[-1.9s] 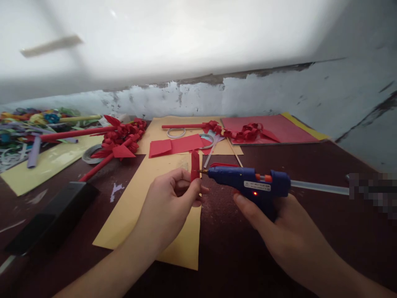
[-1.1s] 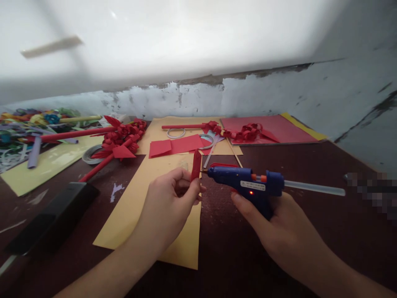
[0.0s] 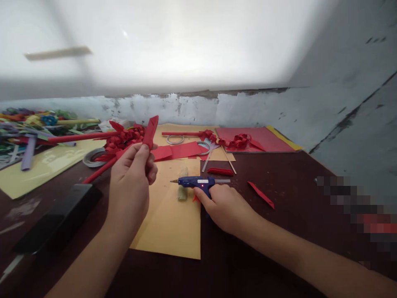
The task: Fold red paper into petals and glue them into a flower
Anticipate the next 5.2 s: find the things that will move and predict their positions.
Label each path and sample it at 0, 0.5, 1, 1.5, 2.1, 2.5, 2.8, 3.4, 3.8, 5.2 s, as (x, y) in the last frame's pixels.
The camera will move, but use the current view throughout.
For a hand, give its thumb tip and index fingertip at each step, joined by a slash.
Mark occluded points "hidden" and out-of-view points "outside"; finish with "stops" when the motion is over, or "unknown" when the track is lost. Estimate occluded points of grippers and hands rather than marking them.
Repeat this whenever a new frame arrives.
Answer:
blue hot glue gun: (201, 185) (199, 184) (215, 194) stops
folded red paper petal: (150, 135) (160, 138) (189, 150) (230, 170) (226, 172) (224, 173) (228, 168) (228, 164) (234, 172) (231, 173)
folded red paper petal: (262, 195) (262, 195) (261, 193) (259, 188) (256, 178) (252, 172) (244, 197) (240, 230) (239, 199) (238, 177)
left hand: (151, 145)/(157, 150) (160, 147)/(165, 150) (192, 158)/(186, 157) (224, 169)/(223, 173) (217, 175)/(215, 176) (217, 174)/(215, 175) (217, 172)/(217, 173) (218, 169)/(218, 170) (224, 177)/(223, 177) (220, 176)/(221, 175)
right hand: (198, 187)/(209, 205) (209, 178)/(216, 194) (265, 194)/(264, 195) unknown

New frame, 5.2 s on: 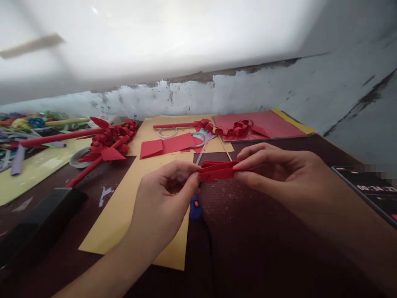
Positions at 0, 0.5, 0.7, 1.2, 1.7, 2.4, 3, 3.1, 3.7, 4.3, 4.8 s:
folded red paper petal: (216, 167) (215, 169) (213, 174) (220, 177) (222, 179) (224, 182) (224, 185) (224, 185) (223, 185) (225, 183) (215, 188)
folded red paper petal: (220, 174) (219, 176) (215, 178) (222, 180) (223, 182) (225, 183) (225, 186) (225, 186) (224, 186) (226, 185) (216, 190)
left hand: (202, 173)/(203, 172) (200, 181)/(207, 167) (211, 183)/(210, 169) (206, 180)/(211, 179) (209, 183)/(215, 178) (213, 183)/(216, 184) (216, 187)/(218, 185) (217, 187)/(218, 185) (217, 187)/(219, 185) (213, 182)/(216, 181) (226, 191)/(223, 182)
right hand: (232, 177)/(235, 173) (230, 177)/(232, 174) (228, 178)/(230, 177) (230, 183)/(241, 169) (229, 182)/(225, 176) (228, 183)/(228, 180) (224, 190)/(225, 179) (224, 190)/(225, 180) (221, 189)/(220, 179) (230, 185)/(227, 180) (227, 188)/(226, 189)

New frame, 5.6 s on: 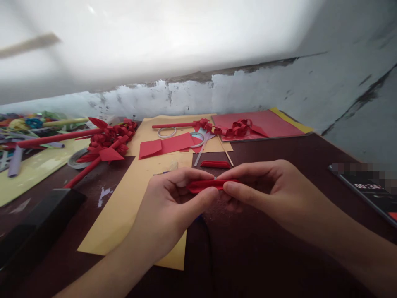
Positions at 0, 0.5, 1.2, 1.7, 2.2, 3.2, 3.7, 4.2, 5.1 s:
blue hot glue gun: (199, 216) (199, 216) (199, 216) (178, 184) (191, 156) (268, 152) (259, 167) (249, 178) (246, 179)
folded red paper petal: (213, 185) (214, 186) (149, 221) (151, 251) (152, 250) (180, 168) (186, 160) (190, 167) (192, 169)
left hand: (221, 188)/(219, 180) (221, 191)/(220, 186) (152, 214)/(151, 219) (145, 242)/(157, 249) (153, 240)/(157, 253) (180, 166)/(179, 170) (182, 168)/(179, 176) (195, 177)/(187, 194) (195, 181)/(186, 198)
right hand: (220, 193)/(211, 176) (219, 200)/(210, 181) (196, 195)/(204, 200) (183, 199)/(187, 182) (194, 176)/(197, 158) (250, 167)/(257, 176) (246, 182)/(263, 201) (233, 190)/(234, 201) (231, 195)/(232, 208)

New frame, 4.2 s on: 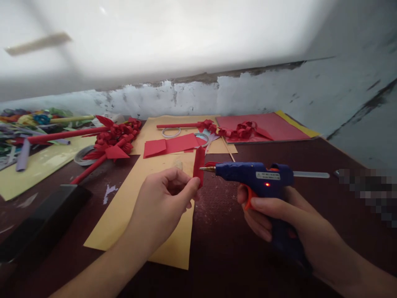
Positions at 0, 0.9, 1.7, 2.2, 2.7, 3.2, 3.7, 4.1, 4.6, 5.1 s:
right hand: (244, 192)/(244, 203) (241, 197)/(241, 210) (240, 192)/(259, 226) (239, 193)/(248, 215) (238, 192)/(237, 205) (237, 191)/(242, 212) (237, 192)/(252, 222) stops

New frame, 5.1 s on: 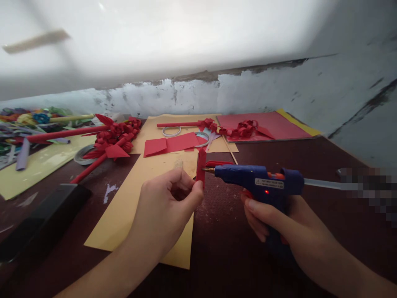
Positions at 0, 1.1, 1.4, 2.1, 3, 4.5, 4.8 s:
blue hot glue gun: (267, 186) (268, 187) (268, 186) (268, 186) (244, 180) (200, 192) (200, 192)
folded red paper petal: (201, 169) (200, 168) (200, 168) (199, 168) (199, 162) (146, 134) (200, 169)
left hand: (202, 184)/(194, 200) (202, 183)/(194, 198) (202, 183)/(194, 198) (201, 183)/(193, 198) (200, 176)/(197, 189) (146, 146)/(145, 149) (188, 172)/(187, 177)
right hand: (240, 191)/(255, 224) (240, 193)/(246, 214) (241, 192)/(247, 213) (242, 193)/(246, 212) (221, 187)/(233, 198) (193, 171)/(215, 188) (229, 171)/(232, 157)

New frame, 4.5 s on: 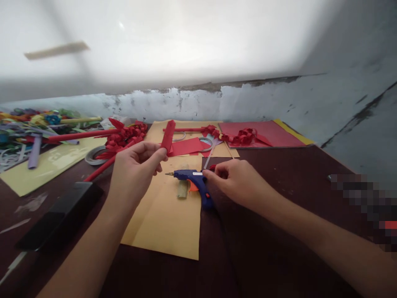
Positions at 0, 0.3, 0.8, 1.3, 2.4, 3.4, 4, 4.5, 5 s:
folded red paper petal: (167, 139) (212, 170) (229, 184) (235, 187) (238, 199) (239, 200) (240, 200) (241, 203) (241, 207)
left hand: (167, 150)/(166, 152) (202, 173)/(201, 177) (218, 185)/(220, 182) (225, 190)/(225, 194) (228, 200)/(234, 195) (233, 201)/(240, 198) (234, 202)/(243, 203) (235, 204)/(246, 204) (236, 208)/(245, 208)
right hand: (204, 172)/(223, 187) (236, 172)/(238, 161) (243, 188)/(242, 189) (240, 191)/(250, 193) (245, 201)/(250, 197) (247, 204)/(256, 199) (248, 200)/(244, 202) (247, 199)/(244, 204) (247, 204)/(243, 211)

